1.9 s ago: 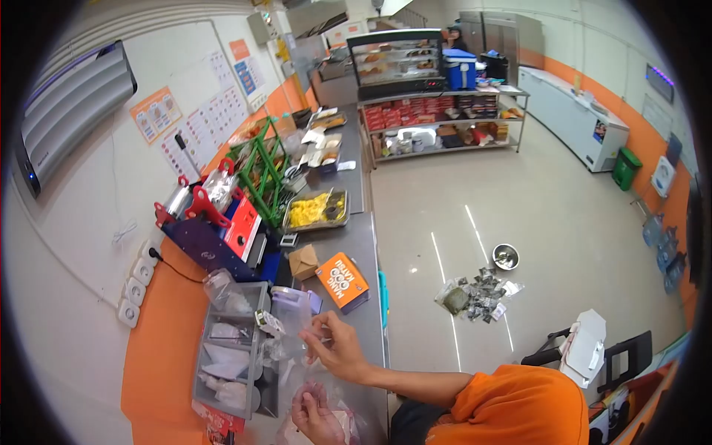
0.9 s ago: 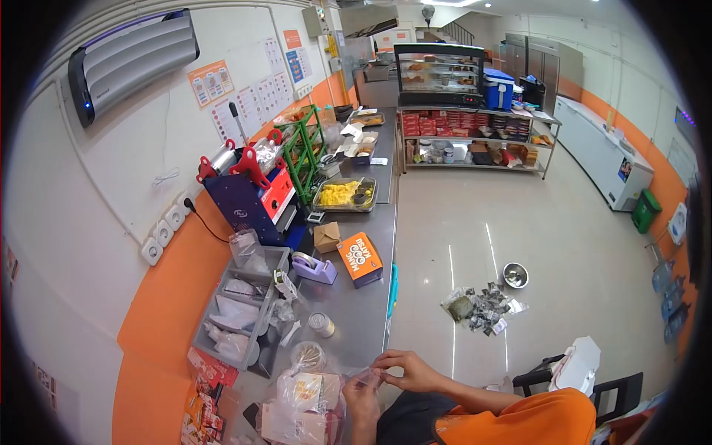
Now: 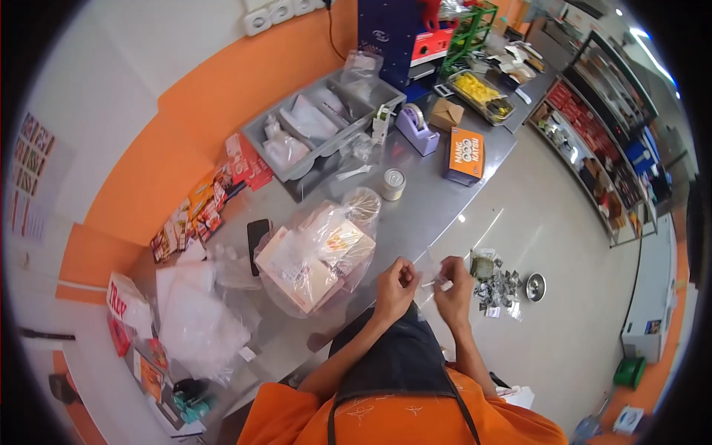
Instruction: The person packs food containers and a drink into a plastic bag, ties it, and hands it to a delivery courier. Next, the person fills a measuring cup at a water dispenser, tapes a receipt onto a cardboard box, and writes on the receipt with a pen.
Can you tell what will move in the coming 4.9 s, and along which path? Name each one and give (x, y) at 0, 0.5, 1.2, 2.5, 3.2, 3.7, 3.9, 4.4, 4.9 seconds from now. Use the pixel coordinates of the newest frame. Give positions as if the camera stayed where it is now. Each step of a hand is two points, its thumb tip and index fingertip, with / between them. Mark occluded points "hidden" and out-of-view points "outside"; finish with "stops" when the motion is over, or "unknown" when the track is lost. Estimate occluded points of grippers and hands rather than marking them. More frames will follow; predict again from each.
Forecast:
small clear plastic bag: (426, 276) (427, 269) (439, 229) (446, 215) (444, 239) (428, 223) (418, 219) stops
left hand: (416, 274)/(412, 269) (416, 271)/(415, 258) (433, 230)/(434, 208) (436, 216)/(434, 201) (450, 251)/(446, 206) (444, 240)/(434, 209) (424, 228)/(423, 212) (395, 226)/(391, 225) (406, 216)/(397, 214)
right hand: (440, 277)/(444, 265) (441, 270)/(445, 262) (441, 240)/(440, 236) (447, 201)/(436, 200) (442, 249)/(428, 236) (439, 236)/(432, 230) (431, 233)/(429, 231) (457, 234)/(451, 227) (404, 179)/(401, 158)

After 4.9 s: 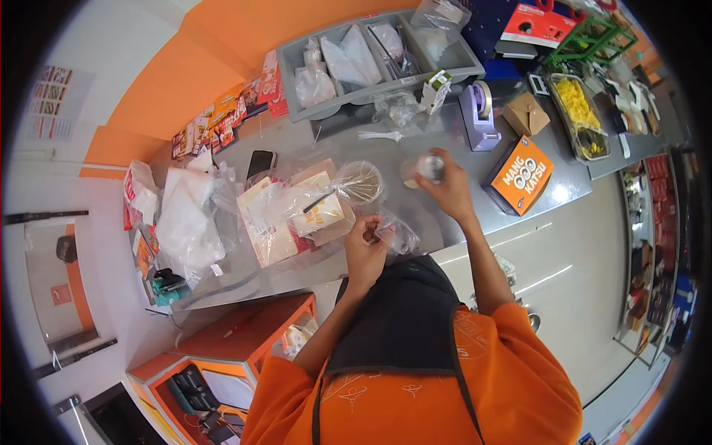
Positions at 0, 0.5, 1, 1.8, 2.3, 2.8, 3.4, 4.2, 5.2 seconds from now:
small clear plastic bag: (398, 235) (395, 232) (387, 243) (381, 238) (392, 255) (373, 256) (383, 233) (385, 224) (387, 223)
silver drink can: (425, 170) (424, 238) (434, 226) (442, 246) (389, 220) (392, 265) (404, 243) (413, 227) (415, 227)
left hand: (393, 228)/(385, 219) (392, 227)/(401, 227) (379, 234)/(383, 223) (361, 230)/(362, 222) (383, 236)/(390, 230) (370, 243)/(375, 239) (374, 241)/(370, 222) (382, 234)/(366, 223) (380, 253)/(386, 253)
right hand: (417, 181)/(430, 151) (431, 238)/(428, 212) (432, 238)/(445, 205) (433, 263)/(414, 233) (380, 226)/(398, 193) (380, 285)/(375, 243) (396, 240)/(406, 222) (413, 219)/(425, 217) (398, 228)/(430, 216)

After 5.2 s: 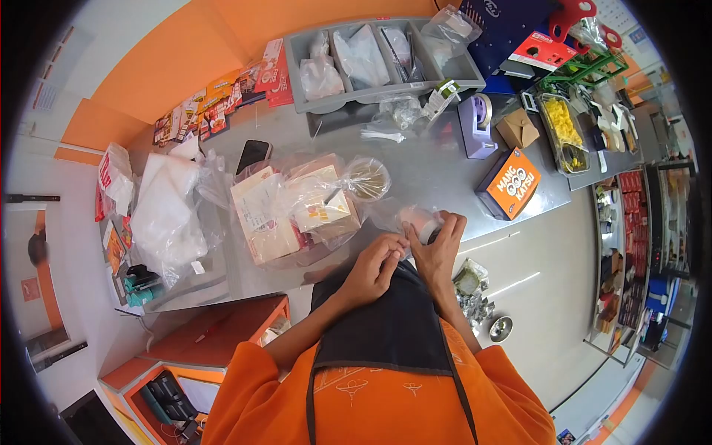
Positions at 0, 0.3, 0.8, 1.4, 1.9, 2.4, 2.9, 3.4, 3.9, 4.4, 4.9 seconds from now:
small clear plastic bag: (400, 220) (401, 240) (400, 242) (383, 229) (389, 232) (396, 226) (395, 227) (388, 233) (397, 245) (394, 240) (402, 242)
silver drink can: (421, 226) (407, 245) (395, 240) (393, 244) (391, 247) (390, 245) (389, 242) (387, 240) hidden hidden hidden
left hand: (395, 249)/(400, 250) (392, 243)/(398, 242) (379, 223)/(379, 220) (393, 243)/(389, 235) (386, 241)/(384, 228) (383, 231)/(374, 218) (387, 248)/(388, 234) (379, 233)/(383, 235) (402, 250)/(409, 241) (395, 220)/(401, 231) (401, 245)/(394, 213)
right hand: (409, 226)/(441, 215) (412, 233)/(425, 239) (439, 232)/(457, 250) (389, 261)/(393, 236) (400, 234)/(399, 222) (397, 239)/(405, 219) (393, 243)/(393, 223) (408, 238)/(411, 216) (405, 252)/(410, 249) (403, 251)/(401, 245) (394, 245)/(398, 230)

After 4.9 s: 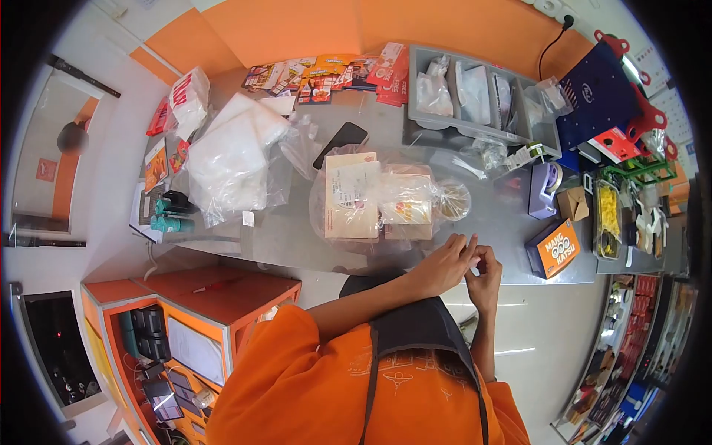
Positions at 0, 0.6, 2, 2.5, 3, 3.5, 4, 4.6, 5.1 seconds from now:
left hand: (470, 265)/(476, 235) (462, 256)/(471, 235) (467, 253)/(468, 249) (471, 249)/(469, 246) stops
right hand: (462, 263)/(471, 252) (473, 256)/(473, 245) (479, 248)/(482, 237) (472, 260)/(471, 253) (472, 257)/(471, 249) (472, 258)/(473, 248) (474, 258)/(474, 249) (475, 258)/(476, 250) (468, 258)/(476, 255)

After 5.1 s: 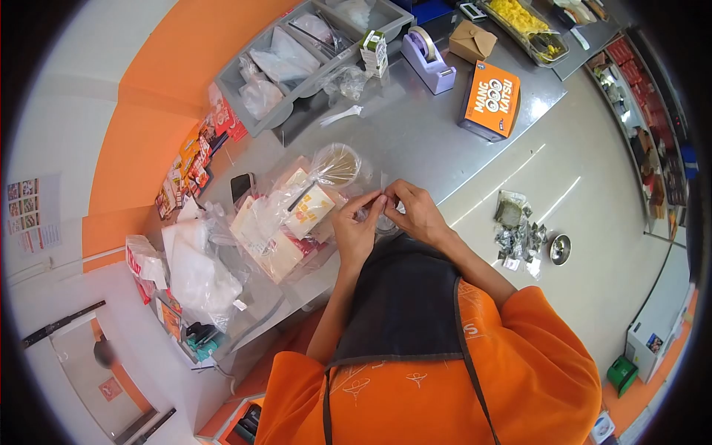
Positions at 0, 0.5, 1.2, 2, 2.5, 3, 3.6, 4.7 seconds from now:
small clear plastic bag: (386, 216) (386, 213) (389, 216) (387, 216) (387, 214) (383, 211) (380, 216) (349, 222)
left hand: (381, 199)/(377, 191) (379, 196)/(374, 186) (380, 192)/(379, 193) (378, 192)/(381, 195) (385, 199)/(387, 196) (365, 195)/(367, 196) (369, 230)/(359, 219) (357, 224)/(343, 210)
right hand: (385, 205)/(391, 196) (389, 197)/(391, 187) (388, 200)/(380, 195) (386, 200)/(386, 197) (387, 197)/(386, 195) (395, 190)/(390, 190) (385, 195)/(382, 207) (363, 231)/(356, 219)

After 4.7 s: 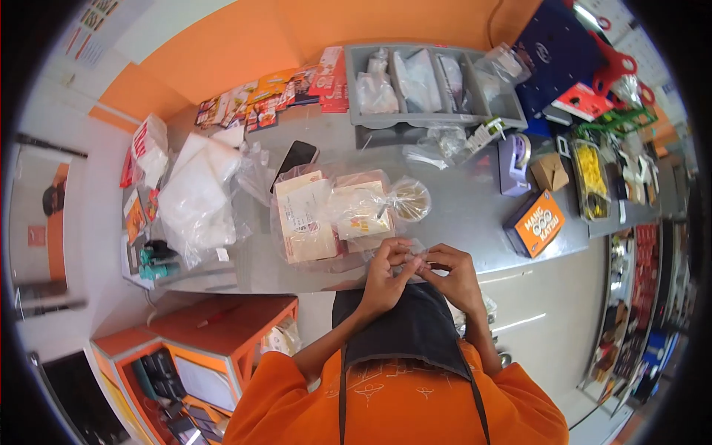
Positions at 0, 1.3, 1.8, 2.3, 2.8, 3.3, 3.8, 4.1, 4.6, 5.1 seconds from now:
small clear plastic bag: (412, 256) (380, 228) (379, 233) (381, 236) (385, 250) (391, 252) (396, 253) (403, 248) (394, 258) (396, 259)
round food cup in clear bag: (409, 200) hidden hidden hidden (416, 208) (415, 216) (406, 228) (411, 226) (411, 232) (412, 234)
left hand: (417, 262)/(411, 244) (355, 222)/(354, 208) (353, 232)/(351, 223) (362, 230)/(355, 221) (368, 233)/(365, 222) (377, 240)/(363, 227) (355, 249)/(342, 244) (361, 241)/(349, 237) (357, 256)/(347, 249) (350, 244)/(348, 244)
right hand: (419, 270)/(419, 258) (377, 195)/(373, 196) (377, 199)/(374, 197) (373, 211)/(370, 202) (381, 236)/(380, 225) (395, 247)/(377, 226) (507, 148)/(503, 131) (505, 90)/(501, 86) (448, 170)/(446, 168) (456, 163)/(453, 156)

